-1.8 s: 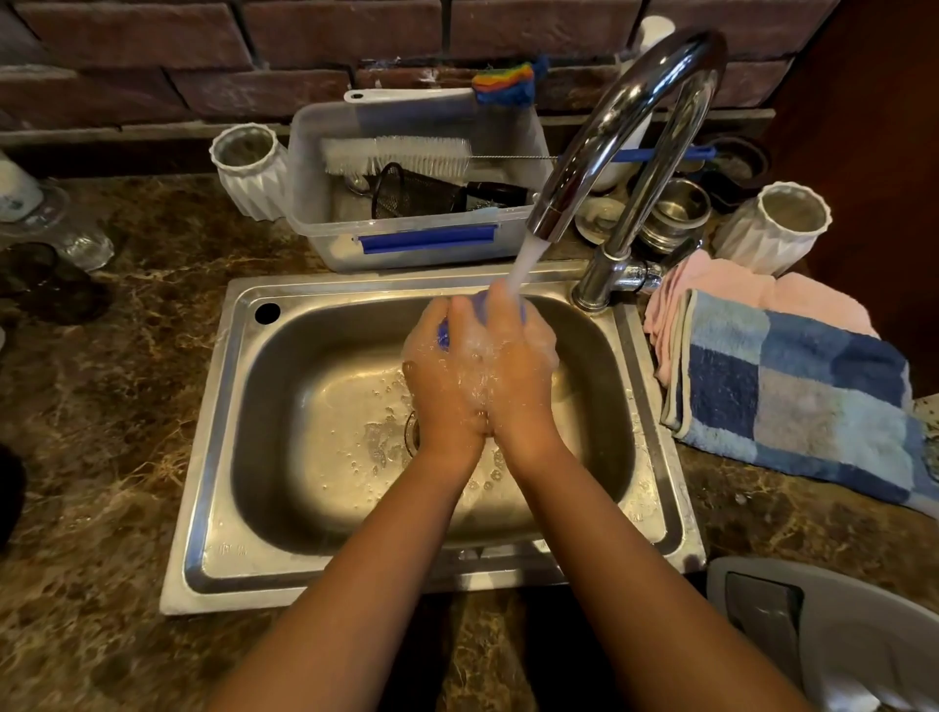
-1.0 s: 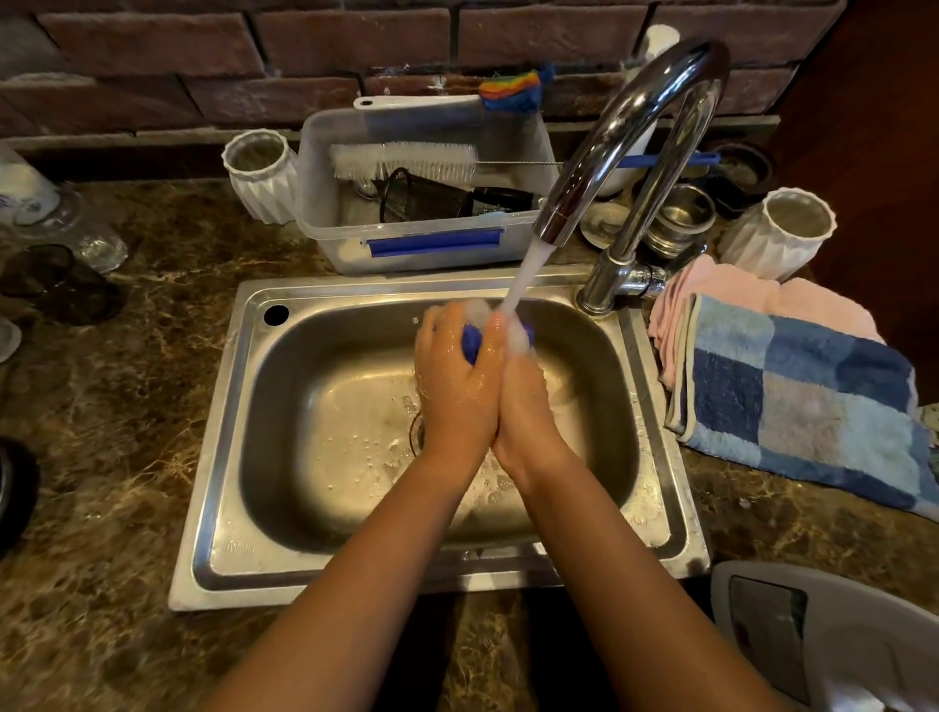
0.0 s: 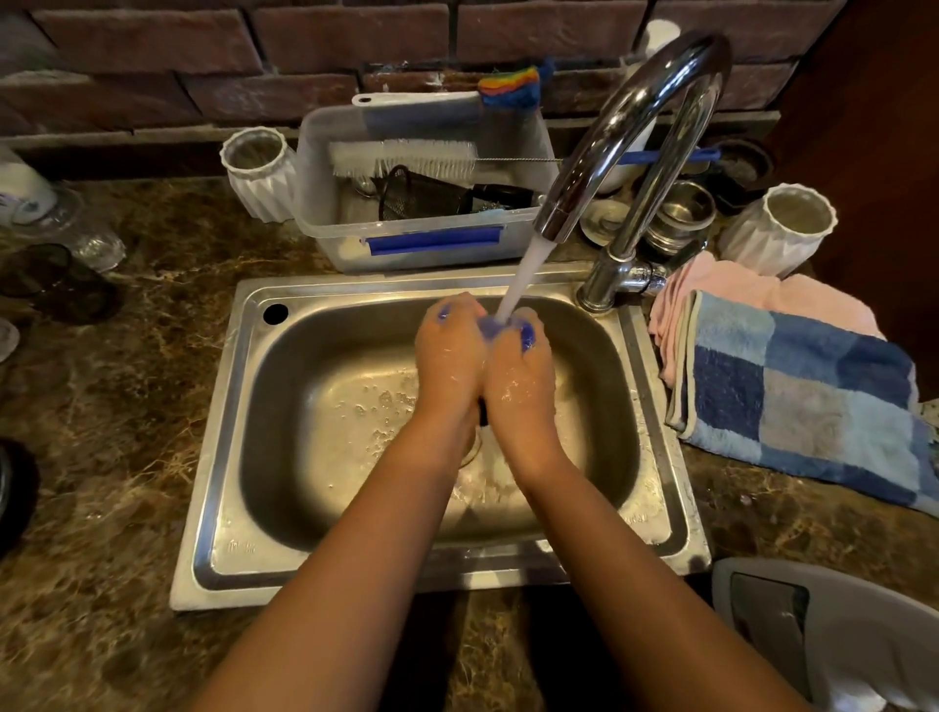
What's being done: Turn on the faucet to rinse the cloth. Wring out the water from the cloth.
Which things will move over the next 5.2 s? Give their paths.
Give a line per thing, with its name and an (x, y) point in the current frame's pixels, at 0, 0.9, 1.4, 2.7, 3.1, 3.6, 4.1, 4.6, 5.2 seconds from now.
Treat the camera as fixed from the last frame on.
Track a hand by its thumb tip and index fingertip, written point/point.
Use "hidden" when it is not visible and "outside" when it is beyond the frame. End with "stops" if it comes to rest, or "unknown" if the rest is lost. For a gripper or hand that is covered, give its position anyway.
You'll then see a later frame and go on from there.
blue cloth: (494, 329) (495, 369) (497, 383) (478, 385) (476, 380) (472, 386) (485, 382) (462, 393) (436, 404)
left hand: (476, 301)/(490, 308) (495, 290)/(503, 318) (468, 356)/(491, 373) (472, 374)/(480, 382) (469, 362)/(483, 367) (461, 369)/(468, 364) (456, 397)/(455, 348) (443, 417)/(460, 306) (409, 346)/(436, 331)
right hand: (489, 324)/(480, 325) (495, 307)/(476, 321) (473, 362)/(466, 367) (642, 276)/(694, 226) (643, 260)/(696, 230) (544, 338)/(554, 317) (541, 404)/(545, 333) (449, 422)/(462, 318) (485, 424)/(481, 342)

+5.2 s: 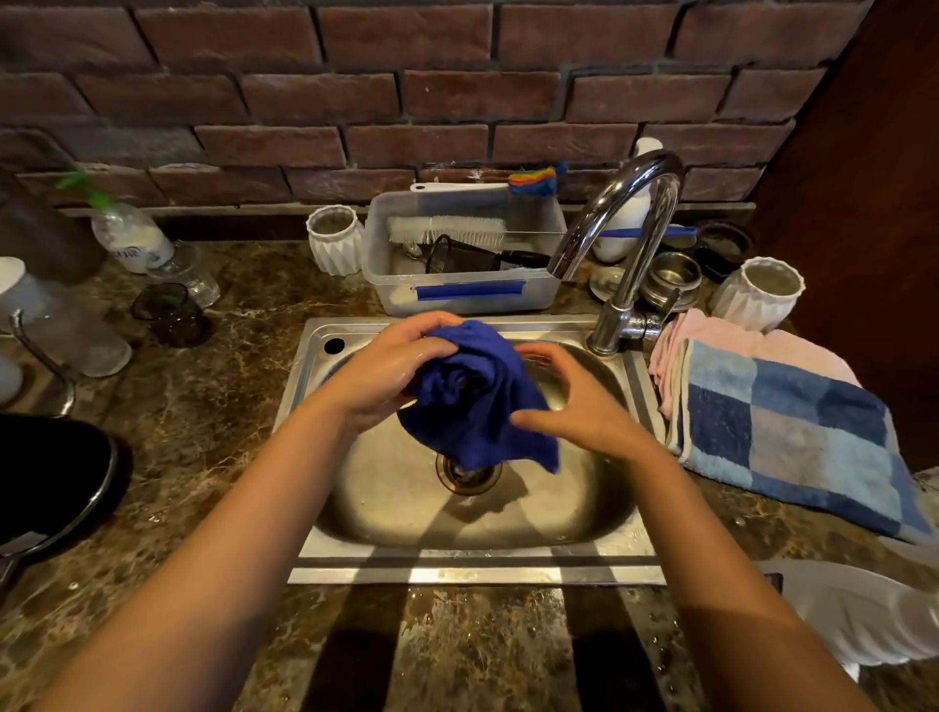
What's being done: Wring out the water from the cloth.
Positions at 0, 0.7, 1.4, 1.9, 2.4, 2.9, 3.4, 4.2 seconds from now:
blue cloth: (472, 396) (494, 415) (503, 414) (472, 413) (487, 415) (512, 413) (494, 424) (503, 419)
left hand: (457, 349)/(478, 335) (488, 433)/(463, 326) (521, 441)/(517, 422) (479, 364)/(517, 391) (531, 441)/(537, 426) (541, 438)/(544, 406) (533, 444)/(525, 438) (525, 439)/(518, 442)
right hand: (510, 418)/(508, 357) (487, 407)/(471, 370) (521, 363)/(517, 339) (494, 439)/(457, 401) (471, 391)/(470, 335) (494, 383)/(507, 390) (484, 371)/(497, 364) (478, 365)/(483, 401)

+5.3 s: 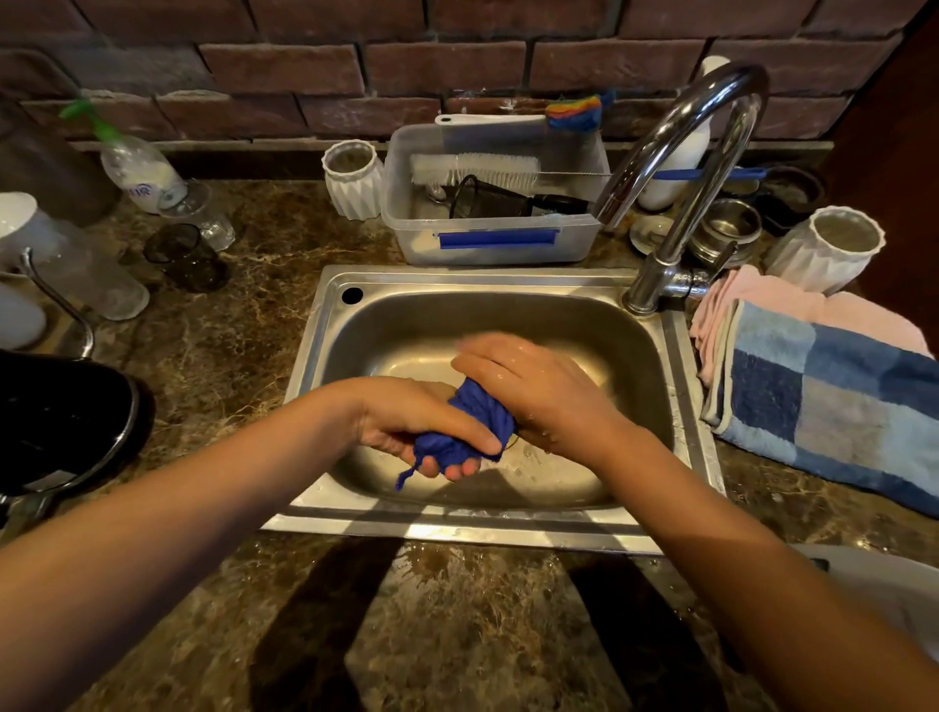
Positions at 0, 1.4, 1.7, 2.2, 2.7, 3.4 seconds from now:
blue cloth: (467, 426) (488, 410) (490, 421) (494, 428) (481, 441) (464, 492)
left hand: (501, 458)/(484, 458) (506, 430)/(496, 416) (501, 430)/(487, 399) (522, 440)/(495, 395) (507, 456)/(487, 405) (436, 501)/(435, 468)
right hand: (480, 404)/(470, 376) (465, 377)/(489, 415) (484, 389)/(489, 419) (485, 396)/(497, 417) (472, 393)/(478, 430) (499, 512)/(492, 459)

